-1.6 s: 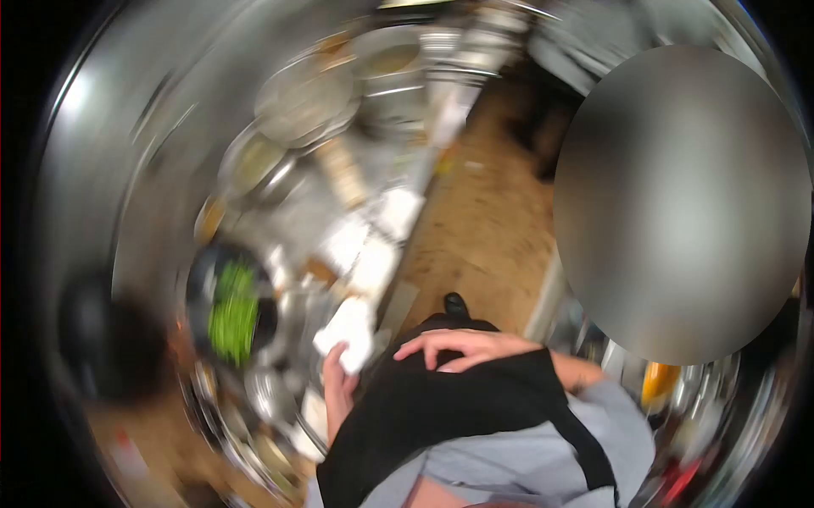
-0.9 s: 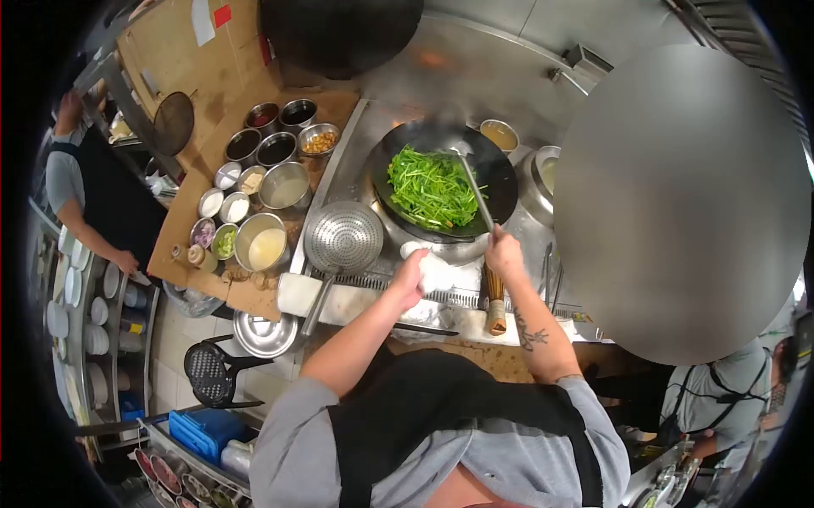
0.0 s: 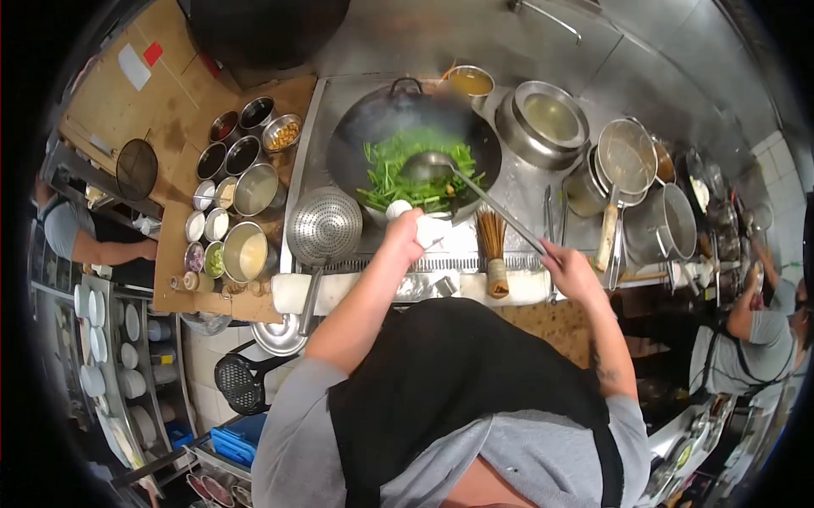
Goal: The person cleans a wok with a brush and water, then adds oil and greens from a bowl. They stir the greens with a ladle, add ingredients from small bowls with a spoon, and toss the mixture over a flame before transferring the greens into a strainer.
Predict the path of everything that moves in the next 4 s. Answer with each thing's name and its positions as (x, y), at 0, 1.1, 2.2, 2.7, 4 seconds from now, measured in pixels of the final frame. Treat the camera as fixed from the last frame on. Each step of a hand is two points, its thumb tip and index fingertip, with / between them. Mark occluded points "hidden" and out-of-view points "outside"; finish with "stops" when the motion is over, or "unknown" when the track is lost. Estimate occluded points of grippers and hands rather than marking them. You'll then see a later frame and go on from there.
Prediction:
black wok: (415, 152) (407, 170) (404, 140) (410, 141) (411, 140)
long metal ladle: (481, 194) (471, 182) (468, 152) (435, 148) (488, 180)
white cloth towel: (424, 225) (416, 265) (393, 266) (416, 212) (407, 221)
leafy greens: (417, 170) (409, 126) (398, 152) (404, 150) (418, 152)
left hand: (422, 217)/(430, 217) (412, 249)/(416, 247) (379, 245)/(394, 240) (415, 197)/(422, 199) (397, 203)/(411, 206)
right hand: (544, 261)/(545, 245) (521, 276)/(526, 255) (499, 220)/(499, 193) (471, 193)/(469, 168) (515, 266)/(518, 245)

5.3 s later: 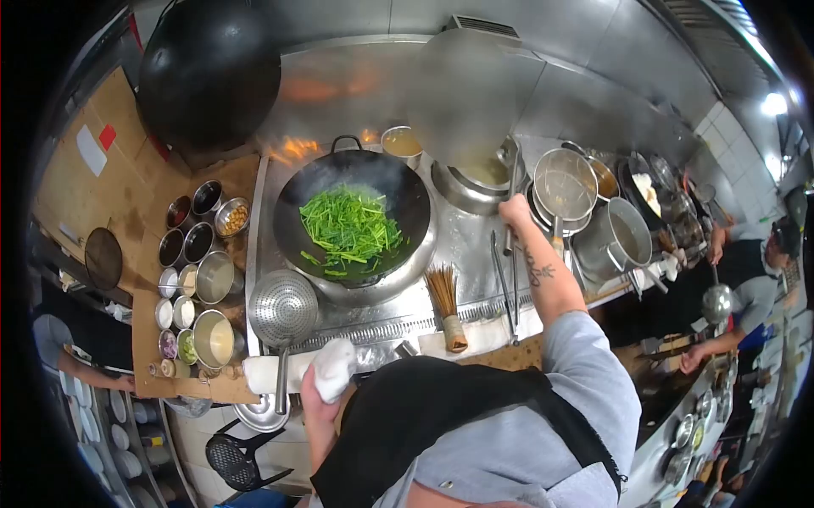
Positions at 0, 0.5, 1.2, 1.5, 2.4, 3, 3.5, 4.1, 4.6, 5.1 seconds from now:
black wok: (352, 217) (352, 217) (351, 215) (351, 247) (345, 217) stops
long metal ladle: (514, 180) (481, 143) (422, 245) (431, 297) (403, 205) (428, 257) (416, 269) (426, 250) (396, 265) (413, 265)
white cloth towel: (333, 368) (324, 372) (361, 288) (372, 323) (339, 362) (352, 293) (366, 299) (352, 317) (300, 372) (301, 375)
leafy greens: (348, 227) (348, 227) (341, 230) (351, 243) (354, 221) (346, 237) (352, 235) (350, 234) (322, 249) (320, 243)
left hand: (309, 363)/(326, 351) (311, 379)/(316, 363) (359, 276)/(364, 277) (367, 306)/(369, 302) (318, 349)/(339, 340) (340, 277)/(355, 280) (364, 286)/(369, 288) (333, 305)/(349, 301) (280, 371)/(294, 359) (283, 373)/(296, 362)
right hand: (503, 204)/(508, 203) (474, 131)/(475, 131) (479, 320)/(480, 296) (516, 341)/(504, 317) (420, 241)/(425, 229) (503, 302)/(498, 282) (470, 309)/(463, 288) (442, 302)/(444, 284) (450, 341)/(443, 311) (466, 331)/(460, 305)

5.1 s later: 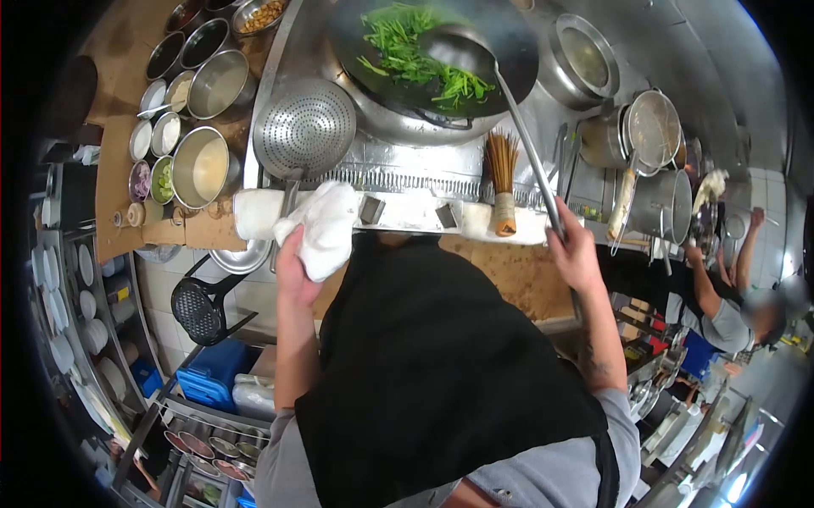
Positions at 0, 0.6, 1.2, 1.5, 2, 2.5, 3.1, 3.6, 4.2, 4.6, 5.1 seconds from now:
black wok: (434, 53) (434, 53) (434, 53) (434, 53) (439, 38) (440, 59) (433, 83) (430, 57) (434, 41) stops
long metal ladle: (521, 130) (543, 99) (494, 114) (508, 59) (523, 124) (509, 113) (547, 185) (535, 129) (508, 96) (505, 71) (505, 90)
white cloth towel: (323, 229) (394, 220) (390, 220) (403, 200) (437, 130) (432, 169) (454, 189) (446, 160) (332, 230) (329, 231) (343, 227)
leafy greens: (415, 53) (434, 44) (421, 58) (427, 48) (457, 58) (448, 25) (428, 78) (424, 34) (415, 47) (407, 51) (419, 63)
left hand: (300, 225)/(317, 209) (381, 216)/(386, 198) (390, 227)/(385, 203) (400, 193)/(407, 177) (440, 113)/(444, 115) (443, 159)/(444, 160) (455, 170)/(456, 167) (444, 141)/(447, 145) (323, 229)/(331, 211) (321, 239)/(328, 217) (331, 231)/(342, 211)
right hand: (554, 232)/(558, 200) (543, 145)/(553, 124) (526, 184)/(526, 155) (520, 110)/(523, 87) (581, 217)/(581, 186) (553, 202)/(557, 174) (613, 271)/(615, 240) (543, 225)/(543, 216) (519, 163)/(524, 139) (516, 130)/(511, 117) (566, 161)/(565, 134)

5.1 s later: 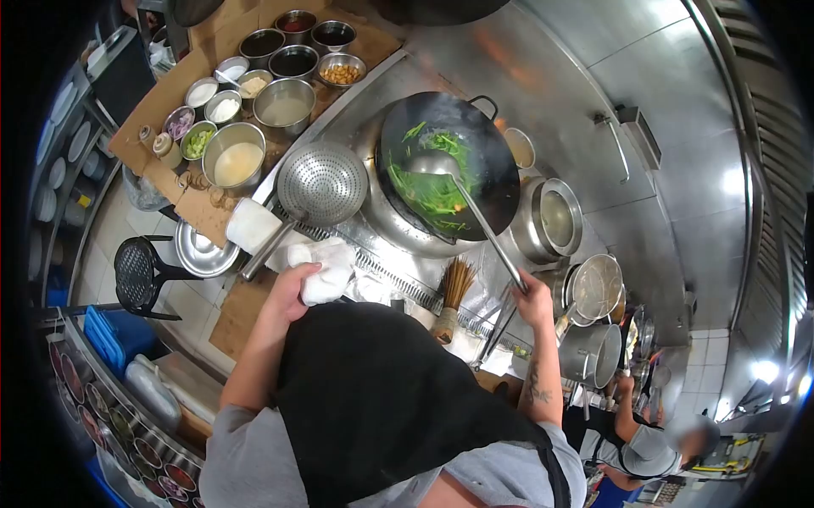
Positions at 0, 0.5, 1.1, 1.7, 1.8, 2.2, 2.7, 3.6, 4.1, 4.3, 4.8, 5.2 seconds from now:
black wok: (449, 166) (449, 166) (449, 166) (449, 166) (449, 166) (449, 166) (449, 166) (446, 196) (439, 206) (447, 198) (450, 170) (457, 167)
long metal ladle: (483, 224) (481, 226) (472, 246) (472, 246) (472, 246) (477, 230) (461, 243) (463, 283) (469, 246) (469, 267) (492, 262) (493, 222)
white cloth towel: (326, 269) (341, 267) (378, 275) (406, 287) (402, 283) (390, 274) (379, 265) (420, 276) (402, 297) (420, 268) (421, 232) (349, 279)
leafy greens: (431, 179) (443, 187) (447, 188) (447, 188) (447, 188) (447, 188) (452, 183) (436, 187) (459, 167) (434, 193) (444, 175) (445, 172)
left hand: (318, 266)/(329, 258) (335, 264)/(345, 257) (374, 271)/(383, 267) (407, 272)/(411, 283) (404, 269)/(408, 279) (391, 267)/(396, 266) (379, 264)/(385, 256) (431, 261)/(432, 258) (406, 286)/(408, 282) (430, 255)/(431, 256) (429, 216)/(430, 224) (339, 271)/(353, 266)
right hand: (512, 288)/(517, 268) (483, 291)/(494, 275) (447, 367)/(438, 342) (446, 396)/(436, 373) (442, 389)/(428, 370) (500, 308)/(514, 293) (485, 313)/(489, 299) (502, 366)/(508, 341) (487, 338)/(498, 315) (506, 349)/(512, 325) (480, 318)/(493, 300) (491, 248)/(499, 236)

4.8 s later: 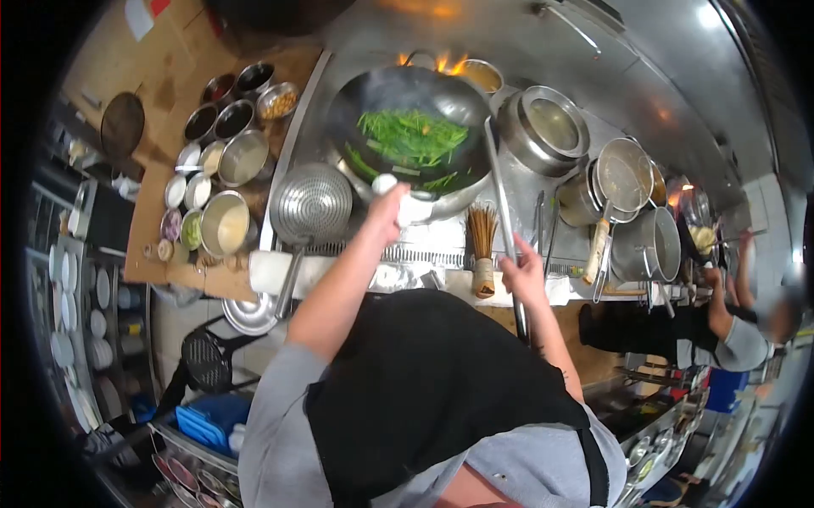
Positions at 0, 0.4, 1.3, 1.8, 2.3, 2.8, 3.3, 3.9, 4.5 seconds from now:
black wok: (410, 132) (413, 126) (415, 125) (411, 154) (386, 179) (369, 178) (361, 153) (376, 165) (394, 170)
long metal ladle: (501, 197) (487, 157) (466, 202) (500, 88) (484, 98) (421, 73) (371, 37) (469, 106) (393, 238)
white cloth towel: (407, 203) (360, 278) (404, 204) (404, 247) (357, 283) (332, 293) (328, 288) (351, 269) (351, 273)
leafy greens: (412, 138) (413, 135) (412, 139) (413, 159) (395, 182) (341, 203) (313, 210) stops
left hand: (406, 185)/(412, 191) (345, 276)/(360, 265) (397, 186)/(409, 191) (405, 231)/(407, 225) (356, 275)/(365, 264) (330, 285)/(341, 281) (325, 279)/(334, 280) (354, 262)/(361, 252) (352, 264)/(361, 260)
right hand: (500, 259)/(509, 236) (485, 185)/(489, 169) (507, 275)/(511, 256) (526, 178)/(527, 142) (518, 166)/(497, 119) (420, 129)/(398, 85) (339, 95)/(312, 54) (443, 254)/(463, 203) (384, 353)/(401, 311)

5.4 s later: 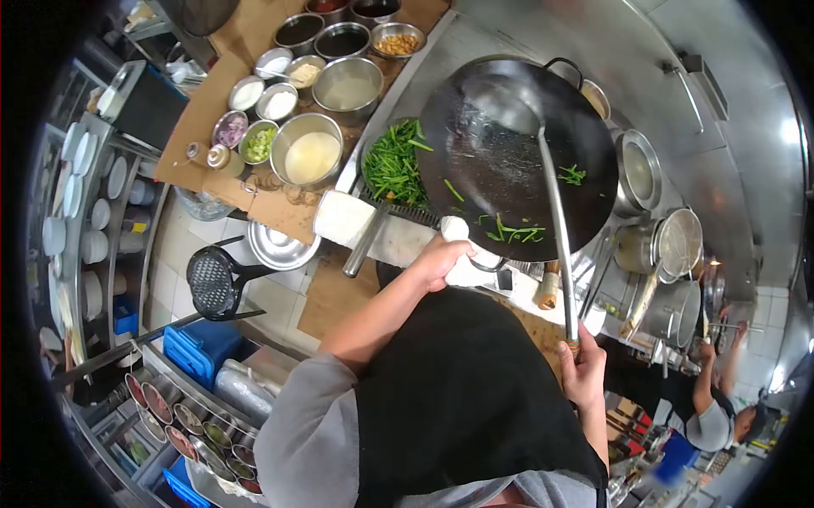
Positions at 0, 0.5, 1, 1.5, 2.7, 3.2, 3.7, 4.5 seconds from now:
black wok: (518, 160) (403, 124) (344, 150) (315, 156) (293, 156) (299, 144) (364, 117) (565, 141)
long metal ladle: (555, 203) (437, 169) (404, 178) (502, 203) (486, 179) (455, 221) (630, 207) (672, 222)
white cloth towel: (466, 257) (388, 264) (357, 289) (328, 287) (293, 277) (295, 261) (336, 258) (525, 204)
left hand: (471, 250)/(476, 240) (395, 252)/(388, 234) (356, 275)/(347, 260) (323, 271)/(312, 260) (285, 259)/(281, 253) (286, 241)/(285, 238) (334, 241)/(327, 228) (532, 188)/(529, 186)
right hand: (560, 351)/(572, 326) (518, 285)/(516, 254) (510, 268)/(501, 237) (579, 259)/(569, 234) (546, 229)/(539, 205) (530, 266)/(522, 245) (613, 287)/(621, 262) (676, 215)/(679, 222)

